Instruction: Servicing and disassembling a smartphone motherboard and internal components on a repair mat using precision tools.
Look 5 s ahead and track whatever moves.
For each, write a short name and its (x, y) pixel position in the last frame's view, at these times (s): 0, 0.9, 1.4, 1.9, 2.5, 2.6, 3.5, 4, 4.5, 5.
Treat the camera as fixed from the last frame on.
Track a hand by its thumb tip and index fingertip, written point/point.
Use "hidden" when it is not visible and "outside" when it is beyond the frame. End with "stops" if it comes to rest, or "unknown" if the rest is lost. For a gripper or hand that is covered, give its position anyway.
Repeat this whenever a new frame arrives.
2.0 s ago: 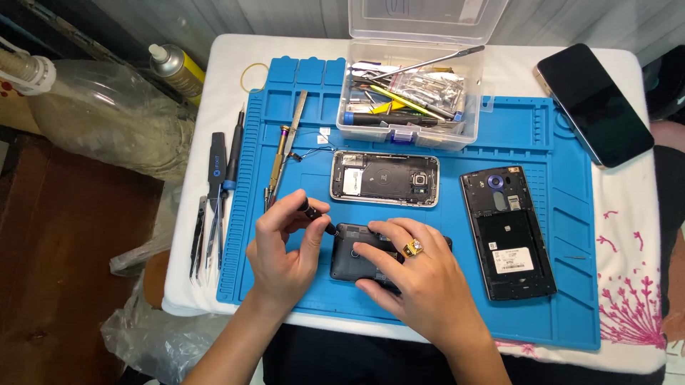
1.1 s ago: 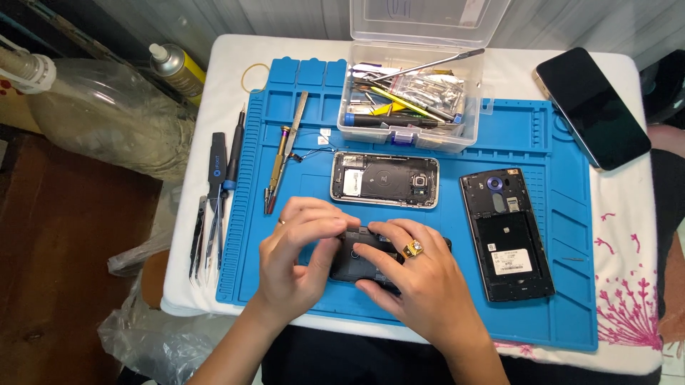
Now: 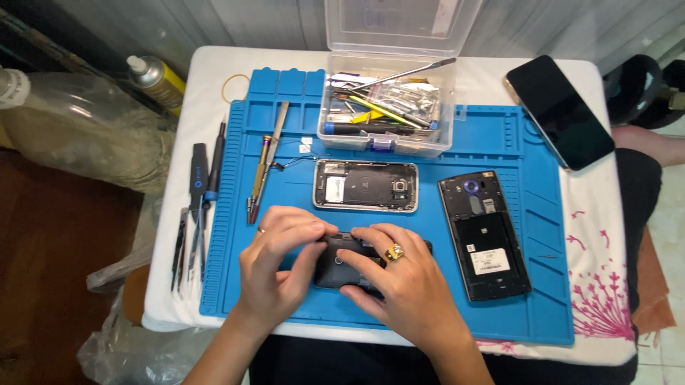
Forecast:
black precision screwdriver with silver bands: hidden hidden (322, 240) (322, 238) (323, 241) (323, 242) (300, 236) (297, 269) (301, 272) hidden
left hand: (319, 241)/(321, 233) (318, 243)/(321, 233) (323, 251)/(315, 236) (308, 242)/(317, 231) (310, 245)/(320, 234) (323, 251)/(320, 235) (309, 250)/(281, 225) (306, 276)/(282, 260) (313, 279)/(297, 263) (318, 288)/(320, 282)

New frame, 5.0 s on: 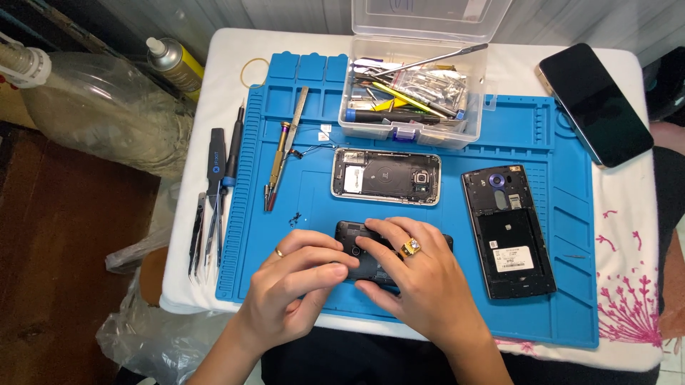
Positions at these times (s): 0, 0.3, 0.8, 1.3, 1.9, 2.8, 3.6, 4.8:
black precision screwdriver with silver bands: hidden hidden hidden hidden hidden (247, 215) (251, 215) (301, 213)
left hand: (338, 278)/(342, 272) (324, 279)/(331, 276) (322, 275)/(326, 271) (326, 277)/(320, 270) (324, 278)/(320, 272) (253, 218)/(218, 194) (256, 218)/(222, 196) (305, 214)/(273, 182)

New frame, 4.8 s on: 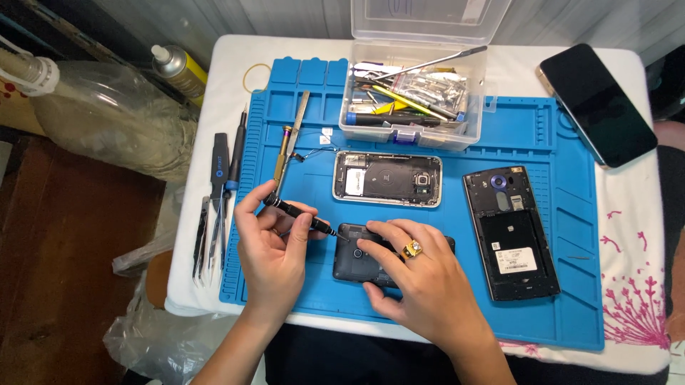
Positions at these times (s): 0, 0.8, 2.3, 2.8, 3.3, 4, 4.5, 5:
black precision screwdriver with silver bands: (303, 216) (301, 217) hidden (335, 230) hidden hidden (245, 220) (247, 215)
left hand: (307, 217)/(275, 186) (305, 215)/(272, 186) (344, 240)/(347, 220) (332, 234)/(340, 218) (331, 234)/(350, 220) (352, 249)/(349, 227) (249, 222)/(207, 195) (245, 214)/(208, 186)

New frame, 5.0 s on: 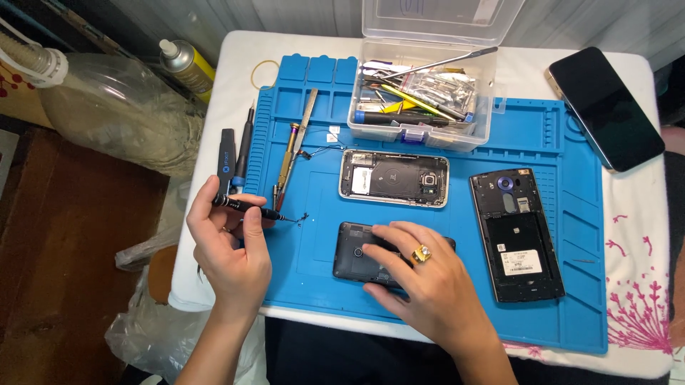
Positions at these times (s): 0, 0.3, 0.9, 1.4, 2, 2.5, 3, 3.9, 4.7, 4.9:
black precision screwdriver with silver bands: (255, 211) (248, 211) (325, 211) (334, 210) (333, 211) (340, 218) (346, 229) (371, 232) stops
left hand: (252, 209)/(216, 180) (246, 210)/(206, 184) (330, 209)/(298, 173) (339, 207)/(308, 170) (340, 211)/(309, 173) (343, 221)/(317, 186) (361, 238)/(343, 211) (369, 225)/(383, 216) (378, 229)/(382, 218) (366, 223)/(385, 215)
right hand: (366, 283)/(367, 249) (375, 283)/(372, 235) (367, 297)/(378, 230) (367, 297)/(378, 228) (367, 298)/(378, 229) (367, 298)/(378, 229) (368, 296)/(382, 230) (367, 294)/(379, 237) stops

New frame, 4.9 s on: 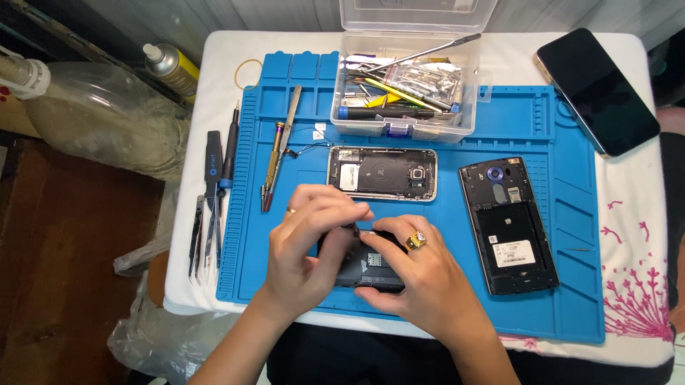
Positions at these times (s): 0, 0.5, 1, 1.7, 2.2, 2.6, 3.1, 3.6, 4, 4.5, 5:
black precision screwdriver with silver bands: (351, 229) hidden hidden (245, 217) (239, 214) (237, 216) (318, 226) (342, 222) (342, 221) (345, 223) (347, 225)
left hand: (346, 221)/(363, 212) (357, 229)/(364, 221) (365, 246)/(366, 226) (241, 218)/(205, 190) (235, 212)/(198, 183) (229, 215)/(190, 189) (315, 234)/(292, 203) (338, 231)/(318, 202) (340, 227)/(321, 201) (360, 233)/(368, 218) (365, 235)/(367, 220)
right hand: (357, 292)/(365, 235) (357, 292)/(362, 235) (357, 294)/(365, 230) (358, 289)/(362, 236) (355, 289)/(360, 238) (363, 290)/(366, 226) (359, 295)/(381, 217) (360, 291)/(373, 230) stops

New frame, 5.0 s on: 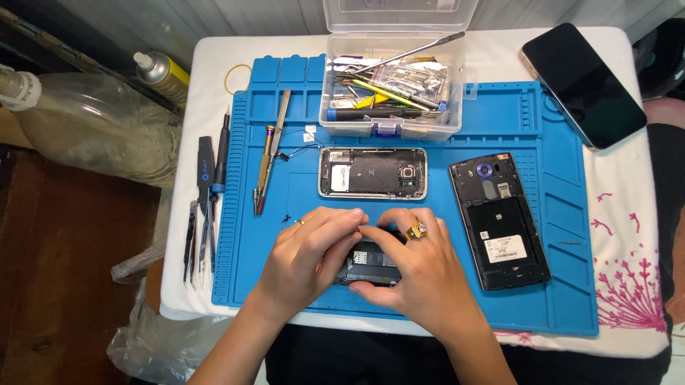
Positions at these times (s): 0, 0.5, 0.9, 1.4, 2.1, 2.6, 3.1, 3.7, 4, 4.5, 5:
black precision screwdriver with silver bands: (337, 224) (340, 226) hidden hidden hidden hidden hidden hidden (254, 208) (230, 212) (231, 216)
left hand: (356, 234)/(356, 219) (346, 233)/(336, 215) (348, 228)/(352, 216) (347, 223)/(354, 217) (346, 224)/(358, 216) (349, 225)/(358, 220) (354, 230)/(358, 218) (354, 229)/(353, 210) (255, 210)/(215, 183) (227, 210)/(190, 184) (228, 214)/(185, 189)

